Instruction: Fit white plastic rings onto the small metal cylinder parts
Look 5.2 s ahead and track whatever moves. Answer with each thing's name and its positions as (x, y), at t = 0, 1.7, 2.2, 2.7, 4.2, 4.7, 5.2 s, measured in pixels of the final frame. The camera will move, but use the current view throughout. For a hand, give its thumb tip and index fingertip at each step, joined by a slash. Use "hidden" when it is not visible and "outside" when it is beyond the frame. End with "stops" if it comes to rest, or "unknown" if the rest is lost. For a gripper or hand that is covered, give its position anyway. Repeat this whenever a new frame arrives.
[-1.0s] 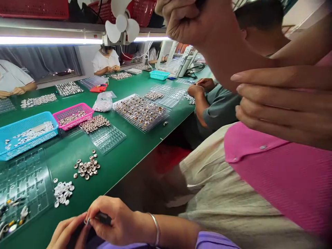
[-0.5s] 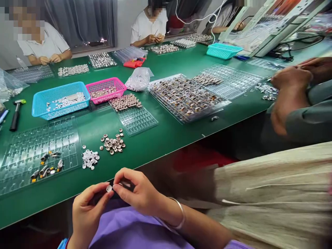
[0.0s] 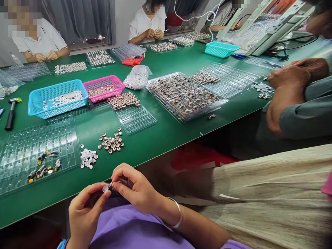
small metal earbud-like body: (113, 185) (122, 176) (119, 180) (116, 184) (116, 190) (111, 196) (122, 174)

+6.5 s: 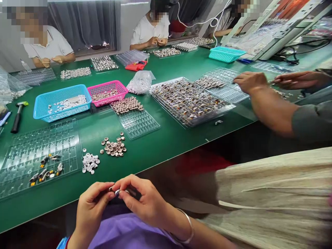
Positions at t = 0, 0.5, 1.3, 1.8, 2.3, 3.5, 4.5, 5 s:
small metal earbud-like body: (119, 192) (121, 195) (124, 196) (122, 195) (119, 196) (118, 206) (118, 199) (116, 199)
round white cap with rose-gold rim: (110, 190) (112, 197) (114, 200) (112, 201) (111, 202) hidden (112, 193) (114, 189)
left hand: (114, 193)/(115, 187) (116, 203)/(113, 194) (114, 203)/(115, 198) (112, 205)/(118, 204) (115, 206)/(112, 199) (122, 210)/(118, 201) (114, 197)/(114, 192) (111, 197)/(110, 199)
right hand: (121, 195)/(119, 195) (120, 197)/(121, 199) (120, 200)/(120, 201) (113, 206)/(116, 200) (113, 202)/(114, 202) (121, 209)/(114, 207) (119, 211)/(119, 195) (118, 209)/(115, 193)

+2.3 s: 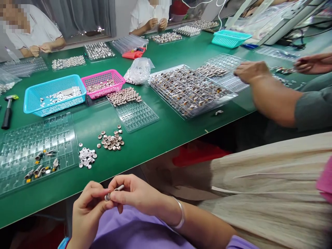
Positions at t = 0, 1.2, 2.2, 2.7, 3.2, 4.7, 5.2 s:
small metal earbud-like body: (115, 191) (115, 202) (115, 194) (113, 194) (115, 192) (110, 194) (114, 190)
round white cap with rose-gold rim: (107, 197) hidden (109, 188) (110, 184) (111, 195) (109, 195) hidden
left hand: (112, 202)/(109, 194) (118, 205)/(115, 197) (111, 192)/(111, 187) (108, 193)/(107, 194) (113, 198)/(107, 204) (110, 194)/(106, 197) (110, 189)/(105, 191)
right hand: (109, 199)/(111, 197) (117, 205)/(111, 202) (115, 206)/(116, 190) (115, 205)/(111, 188) (112, 203)/(114, 191) (109, 202)/(111, 194) (107, 205)/(109, 190)

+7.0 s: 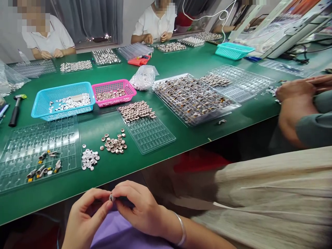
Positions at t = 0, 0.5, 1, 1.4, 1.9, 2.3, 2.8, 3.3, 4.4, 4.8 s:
small metal earbud-like body: (114, 198) (114, 200) (115, 201) (115, 204) stops
round white cap with rose-gold rim: (111, 197) (112, 200) (113, 202) (113, 205) stops
left hand: (113, 203)/(112, 199) (112, 206)/(110, 197) (113, 209)/(113, 201) (113, 211)/(114, 203) (109, 211)/(115, 202) (107, 211)/(114, 203) (108, 215)/(115, 203) (111, 215)/(114, 207) (106, 214)/(113, 207) (108, 213)/(114, 204)
right hand: (117, 200)/(112, 201) (118, 201)/(111, 200) (120, 203)/(111, 204) (120, 202)/(112, 206) (115, 202)/(112, 205) (115, 204)/(112, 205) (121, 204)/(112, 208) (118, 206)/(112, 207) (124, 204)/(111, 208) (124, 204)/(111, 205)

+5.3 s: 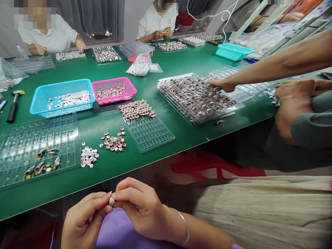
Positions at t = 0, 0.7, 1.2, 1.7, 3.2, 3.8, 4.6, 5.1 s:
small metal earbud-like body: (114, 201) (113, 198) (113, 195) (113, 193) (115, 198) (117, 209) (114, 199) (117, 192)
round white cap with rose-gold rim: (112, 201) (111, 198) (111, 195) (111, 193) (113, 198) (115, 209) (112, 199) (115, 191)
left hand: (108, 206)/(114, 202) (107, 206)/(114, 196) (107, 201)/(114, 195) (108, 200)/(112, 196) (106, 206)/(114, 197) (105, 214)/(115, 212) (108, 203)/(116, 194) (113, 196)/(115, 194)
right hand: (118, 201)/(112, 205) (112, 202)/(111, 201) (115, 198)/(109, 198) (114, 196)/(110, 196) (119, 198)/(112, 199) (122, 205)/(118, 219) (128, 201)/(115, 203) (115, 201)/(116, 193)

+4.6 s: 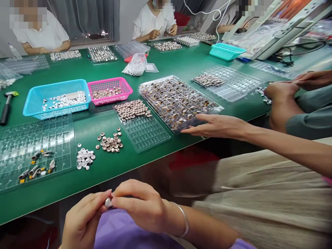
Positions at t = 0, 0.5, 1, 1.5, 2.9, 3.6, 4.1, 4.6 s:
small metal earbud-like body: (110, 203) (113, 195) (142, 116) (149, 115) hidden hidden hidden hidden
round white cap with rose-gold rim: (108, 203) (111, 194) (140, 115) hidden hidden hidden hidden hidden
small metal earbud-like body: (37, 155) (37, 155) (37, 155) (37, 155) (99, 188) (107, 194) (108, 195) (105, 195)
left hand: (104, 207)/(112, 197) (109, 200)/(111, 198) unknown
right hand: (124, 205)/(111, 207) (111, 205)/(112, 196) (144, 116)/(140, 119) (146, 119)/(139, 116) (103, 193)/(104, 184) (107, 191)/(105, 195) (106, 193)/(106, 198) (104, 199)/(108, 199)

